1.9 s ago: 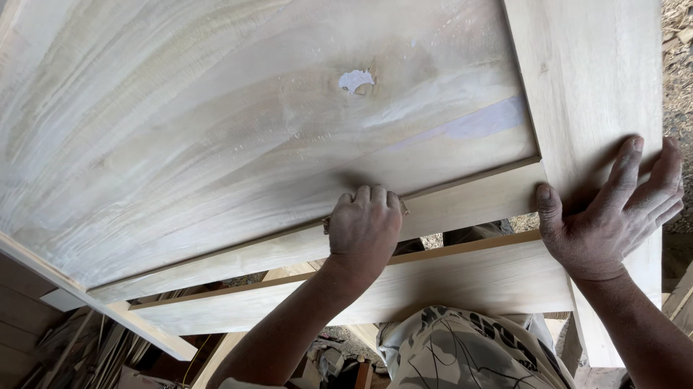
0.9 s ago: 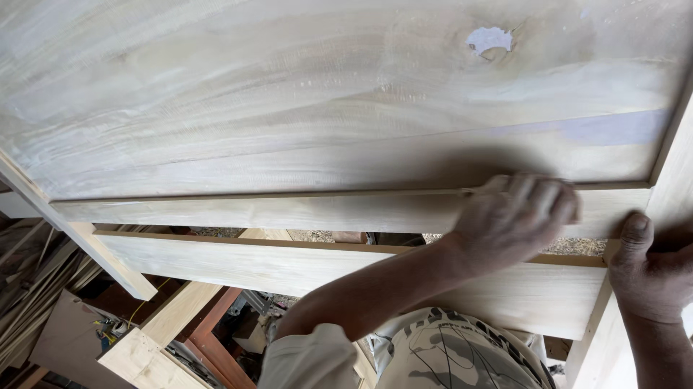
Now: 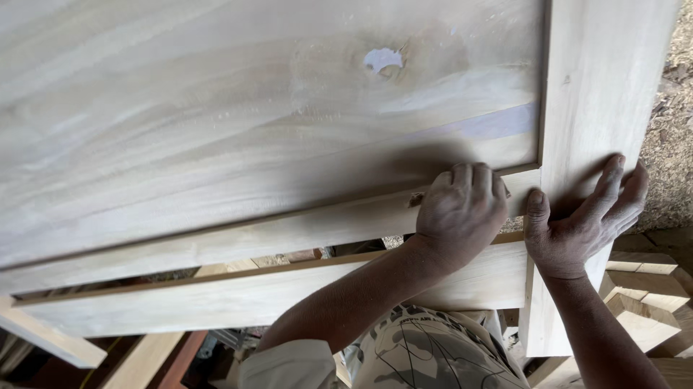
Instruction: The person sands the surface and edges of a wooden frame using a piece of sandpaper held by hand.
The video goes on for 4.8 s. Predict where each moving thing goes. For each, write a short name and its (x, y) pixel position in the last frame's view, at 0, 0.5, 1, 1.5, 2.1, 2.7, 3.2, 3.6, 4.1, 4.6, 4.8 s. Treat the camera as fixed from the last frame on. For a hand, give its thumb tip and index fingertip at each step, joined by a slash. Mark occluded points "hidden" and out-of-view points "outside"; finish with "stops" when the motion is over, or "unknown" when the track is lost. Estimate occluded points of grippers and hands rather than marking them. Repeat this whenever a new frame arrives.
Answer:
folded red sandpaper: (460, 194) (420, 196) (382, 197) (531, 180) (531, 179) (529, 171) (469, 174) (420, 171) (314, 274) (425, 322) (465, 351)
left hand: (471, 189)/(465, 181) (452, 195)/(443, 181) (396, 203)/(389, 191) (534, 190)/(528, 174) (521, 188)/(536, 172) (507, 177)/(543, 158) (455, 183)/(474, 176) (406, 177)/(418, 168) (304, 279)/(306, 269) (430, 323)/(425, 316) (467, 353)/(462, 346)
right hand: (540, 199)/(621, 167) (540, 195)/(623, 165) (537, 194)/(620, 163) (539, 201)/(613, 168) (537, 199)/(609, 166) (541, 194)/(615, 161) (607, 260)/(630, 219) (561, 290)/(575, 273) (559, 292)/(573, 277) (548, 300)/(579, 262) (559, 315)/(563, 269)

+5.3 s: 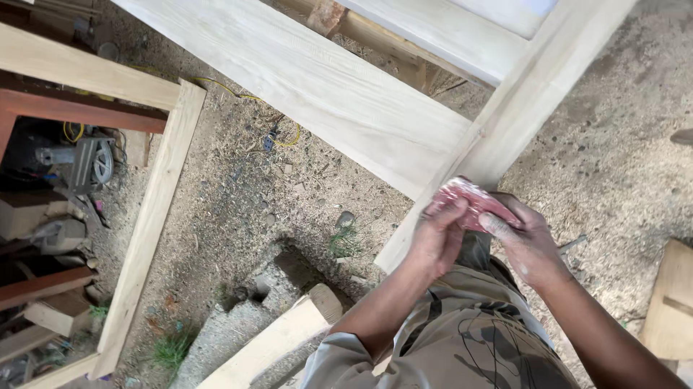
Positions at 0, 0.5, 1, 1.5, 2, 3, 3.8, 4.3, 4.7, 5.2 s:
folded red sandpaper: (472, 205) (681, 15) outside outside outside outside outside outside (568, 8) outside
left hand: (459, 198)/(459, 185) (400, 81)/(361, 67) (436, 121)/(410, 103) (495, 105)/(459, 121) (490, 108)/(459, 119) outside outside (538, 73)/(525, 77) (544, 71)/(530, 76) (538, 68)/(523, 74)
right hand: (490, 214)/(484, 197) (684, 29)/(673, 32) outside outside outside outside outside outside outside outside

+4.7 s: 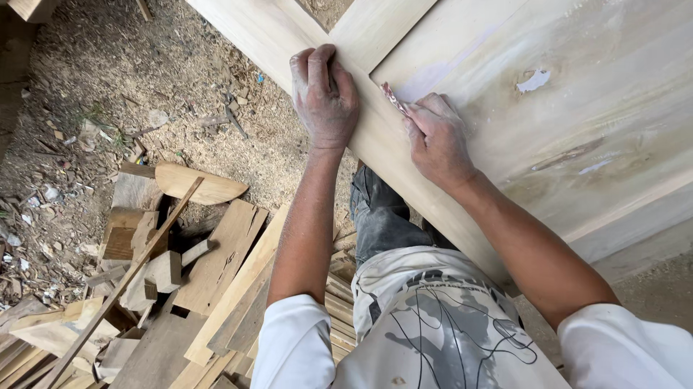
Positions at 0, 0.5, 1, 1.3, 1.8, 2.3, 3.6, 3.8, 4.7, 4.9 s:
folded red sandpaper: (395, 100) (445, 147) (449, 157) (401, 98) (380, 78) (409, 79) (489, 191) (392, 94) (440, 140) (495, 200)
left hand: (333, 66)/(330, 48) (337, 59)/(334, 40) (320, 73)/(321, 48) (322, 68)/(321, 42) (323, 71)/(324, 46) (319, 73)/(320, 48) (328, 68)/(327, 43) (330, 69)/(330, 46) (335, 57)/(331, 36) (330, 58)/(324, 37)
right hand: (418, 129)/(415, 118) (460, 165)/(452, 152) (464, 168)/(454, 152) (410, 114)/(408, 101) (395, 101)/(387, 77) (416, 93)/(409, 75) (490, 196)/(479, 175) (418, 133)/(406, 118) (467, 176)/(457, 157) (506, 215)/(495, 195)

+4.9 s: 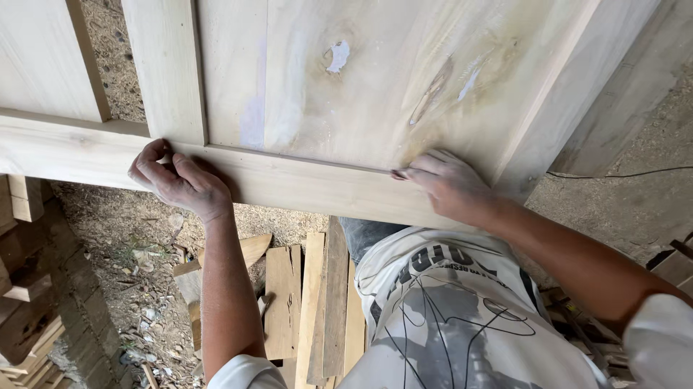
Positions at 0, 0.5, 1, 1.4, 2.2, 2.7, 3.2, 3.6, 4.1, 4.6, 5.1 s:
folded red sandpaper: (398, 174) (406, 170) (372, 170) (370, 173) (360, 173) (426, 184) (390, 181) (397, 179) (287, 163) (239, 149) (308, 163)
left hand: (177, 153)/(165, 139) (184, 151)/(169, 140) (184, 150)/(168, 140) (188, 154)/(175, 146) (187, 155)/(176, 148) (192, 157)/(174, 146) (190, 157)/(171, 147) (190, 155)/(171, 147) (182, 161)/(170, 143) stops
right hand: (417, 181)/(395, 170) (414, 180)/(395, 170) (406, 180)/(393, 171) (403, 182)/(381, 172) (389, 182)/(373, 173) (427, 186)/(409, 176) (406, 189)/(390, 179) (410, 184)/(391, 175) (310, 168)/(294, 163) (273, 160)/(262, 157) (335, 171)/(316, 164)

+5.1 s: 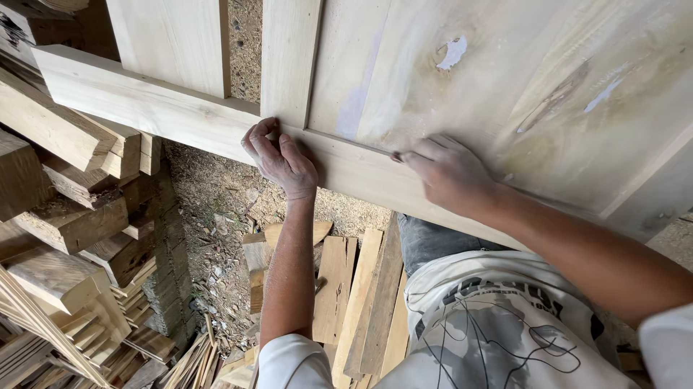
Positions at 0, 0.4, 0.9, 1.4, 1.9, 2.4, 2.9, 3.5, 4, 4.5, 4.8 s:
folded red sandpaper: (397, 157) (531, 186) (471, 189) (540, 146) (544, 182) (591, 224) (581, 215) (568, 204) (581, 207) (548, 193) (576, 209)
left hand: (282, 138)/(274, 120) (280, 137)/(271, 122) (281, 139)/(269, 126) (433, 167)/(440, 140) (550, 183)/(562, 166) (576, 222)/(600, 214) (560, 217)/(578, 212) (559, 211)/(579, 210) (554, 203)/(570, 200) (536, 198)/(556, 195) (547, 207)/(573, 202)
right hand: (425, 169)/(405, 159) (542, 194)/(521, 179) (492, 201)/(476, 190) (522, 163)/(537, 140) (563, 235)/(582, 211) (644, 238)/(691, 232) (629, 231)/(675, 225) (657, 211)/(654, 209) (653, 210)/(643, 206) (646, 206)/(647, 198) (637, 211)/(640, 195)

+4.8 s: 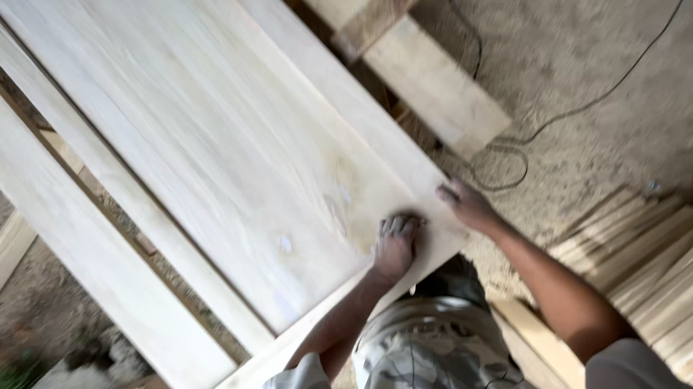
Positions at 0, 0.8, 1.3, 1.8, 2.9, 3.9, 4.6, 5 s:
folded red sandpaper: (418, 221) (396, 238) (365, 245) (383, 189) (398, 200) (414, 205) (279, 54) (380, 164)
left hand: (407, 237)/(412, 221) (398, 247)/(402, 234) (365, 246)/(366, 242) (381, 186)/(372, 185) (405, 189)/(384, 199) (436, 227)/(437, 266) stops
right hand: (437, 190)/(445, 176) (436, 190)/(437, 174) (436, 189)/(436, 176) (436, 190)/(436, 177) (395, 189)/(380, 198) (404, 186)/(403, 193) (279, 64)/(278, 61) (369, 154)/(370, 148)

